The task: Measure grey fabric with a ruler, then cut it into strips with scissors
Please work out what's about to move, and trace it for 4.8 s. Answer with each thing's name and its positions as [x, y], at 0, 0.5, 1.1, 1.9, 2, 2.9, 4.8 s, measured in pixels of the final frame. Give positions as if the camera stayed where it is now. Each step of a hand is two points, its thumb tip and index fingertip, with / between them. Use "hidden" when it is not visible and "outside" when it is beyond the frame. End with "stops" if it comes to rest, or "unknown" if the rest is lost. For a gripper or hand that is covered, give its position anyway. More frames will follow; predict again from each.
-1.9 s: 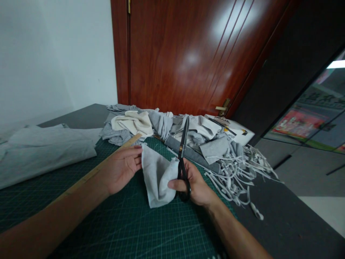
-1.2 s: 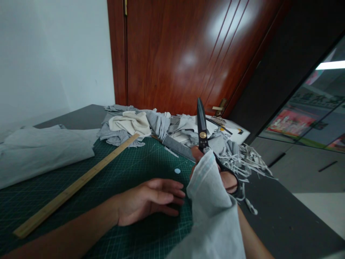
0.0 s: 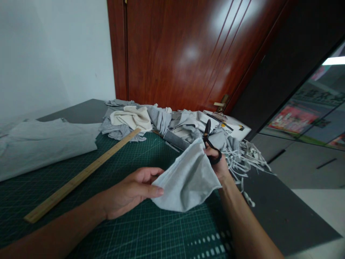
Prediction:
black tailor scissors: [206, 137] [211, 139] [204, 138] [191, 119] [201, 113] [193, 146] [178, 151]
small grey fabric piece: [187, 180] [183, 170] [180, 179] [170, 166] [166, 159] [155, 157] [143, 157]
left hand: [167, 194]/[172, 183] [162, 182]/[172, 171] [164, 192]/[167, 183] [164, 176]/[167, 180] [160, 165]/[164, 168] [168, 162]/[166, 155] [162, 162]/[156, 156]
right hand: [202, 153]/[202, 147] [204, 150]/[205, 146] [199, 153]/[197, 143] [180, 119]/[186, 118] [186, 119]/[195, 117] [175, 149]/[186, 148] [163, 162]/[171, 160]

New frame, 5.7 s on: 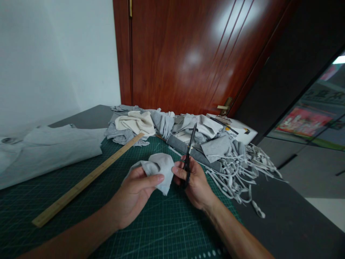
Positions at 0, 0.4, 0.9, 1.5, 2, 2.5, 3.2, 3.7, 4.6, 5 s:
black tailor scissors: [189, 151] [183, 152] [185, 152] [185, 152] [179, 152] [175, 156] [172, 160] [171, 162] [168, 164] [168, 164]
small grey fabric piece: [156, 168] [158, 175] [157, 172] [152, 168] [149, 117] [147, 111] [143, 107] [146, 108] [145, 109] [144, 106]
left hand: [168, 176]/[167, 166] [163, 173]/[172, 168] [171, 178]/[172, 165] [167, 171]/[166, 164] [173, 122]/[160, 110] [169, 119]/[161, 111] [164, 118]/[158, 106] [166, 119]/[162, 107] [165, 121]/[160, 110] [165, 117]/[158, 108]
right hand: [173, 168]/[183, 161] [171, 180]/[179, 164] [170, 180]/[179, 161] [169, 171]/[179, 161] [171, 178]/[169, 155] [165, 190]/[168, 156] [165, 196]/[162, 163] [163, 197]/[162, 167] [157, 187]/[159, 169] [154, 196]/[158, 170]

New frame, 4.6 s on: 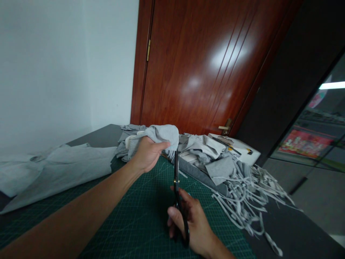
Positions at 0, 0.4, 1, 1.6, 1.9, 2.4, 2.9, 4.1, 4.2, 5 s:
black tailor scissors: [176, 185] [176, 185] [173, 185] [180, 180] [180, 179] [182, 177] [183, 175] stops
small grey fabric piece: [160, 135] [160, 133] [159, 131] [168, 137] [168, 137] [167, 138] stops
left hand: [176, 146]/[171, 135] [176, 142]/[170, 134] [175, 141]/[169, 130] [185, 149]/[182, 139] [185, 149]/[182, 136] [185, 152]/[182, 141] [187, 152]/[184, 142] stops
right hand: [167, 208]/[167, 190] [164, 219]/[166, 191] [164, 228]/[163, 195] [172, 207]/[171, 188] [173, 205]/[171, 187] [175, 201]/[174, 185] [176, 199]/[175, 185] [179, 198]/[178, 186] [179, 198]/[178, 186] [178, 195]/[178, 189]

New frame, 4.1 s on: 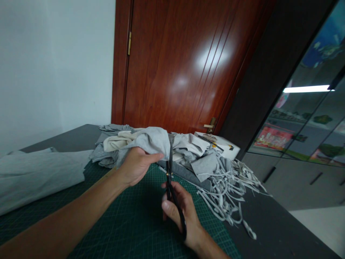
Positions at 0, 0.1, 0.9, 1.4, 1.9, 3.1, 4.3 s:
left hand: [169, 155]/[167, 142] [169, 155]/[167, 142] [169, 155]/[167, 143] [168, 151]/[164, 143] [167, 149]/[163, 137] [173, 156]/[168, 134] [175, 157]/[170, 141]
right hand: [161, 204]/[161, 190] [161, 204]/[161, 190] [160, 201]/[162, 193] [160, 199]/[161, 193] [158, 201]/[160, 194] [158, 204]/[162, 190] [160, 196]/[163, 191]

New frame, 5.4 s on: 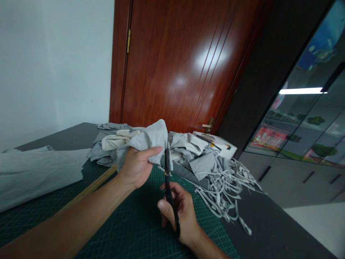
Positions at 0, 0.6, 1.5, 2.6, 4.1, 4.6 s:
black tailor scissors: [167, 176] [170, 174] [173, 172] [173, 171] [164, 178] [165, 178]
small grey fabric piece: [150, 139] [155, 145] [158, 148] [158, 148] [146, 143] [141, 146]
left hand: [167, 147]/[159, 129] [174, 154]/[167, 137] [175, 157]/[169, 142] [176, 157]/[168, 142] [163, 143]/[156, 134] [165, 144]/[155, 141]
right hand: [156, 203]/[160, 191] [163, 201]/[162, 190] [168, 195]/[164, 184] [166, 190]/[166, 186] [151, 209]/[158, 196] [154, 208]/[158, 195]

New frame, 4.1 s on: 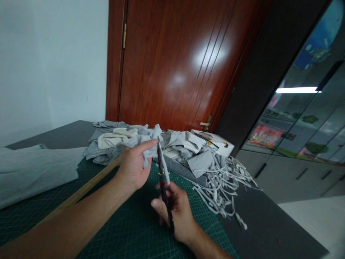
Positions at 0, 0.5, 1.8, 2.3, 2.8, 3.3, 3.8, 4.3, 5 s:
black tailor scissors: [161, 176] [162, 176] [165, 172] [167, 171] [168, 173] [168, 172] [169, 171] [168, 171] [165, 174]
small grey fabric piece: [143, 141] [137, 144] [138, 149] [138, 149] [137, 148] [138, 148] [138, 149] [142, 148] [147, 146]
left hand: [160, 140]/[152, 132] [162, 141]/[151, 138] [164, 146]/[160, 150] unknown
right hand: [148, 207]/[155, 194] [150, 206]/[155, 193] [159, 198]/[159, 188] [157, 195]/[160, 188] [156, 195]/[161, 189] [160, 199]/[162, 188] [159, 197]/[162, 187] [157, 194]/[161, 187] [153, 199]/[159, 190]

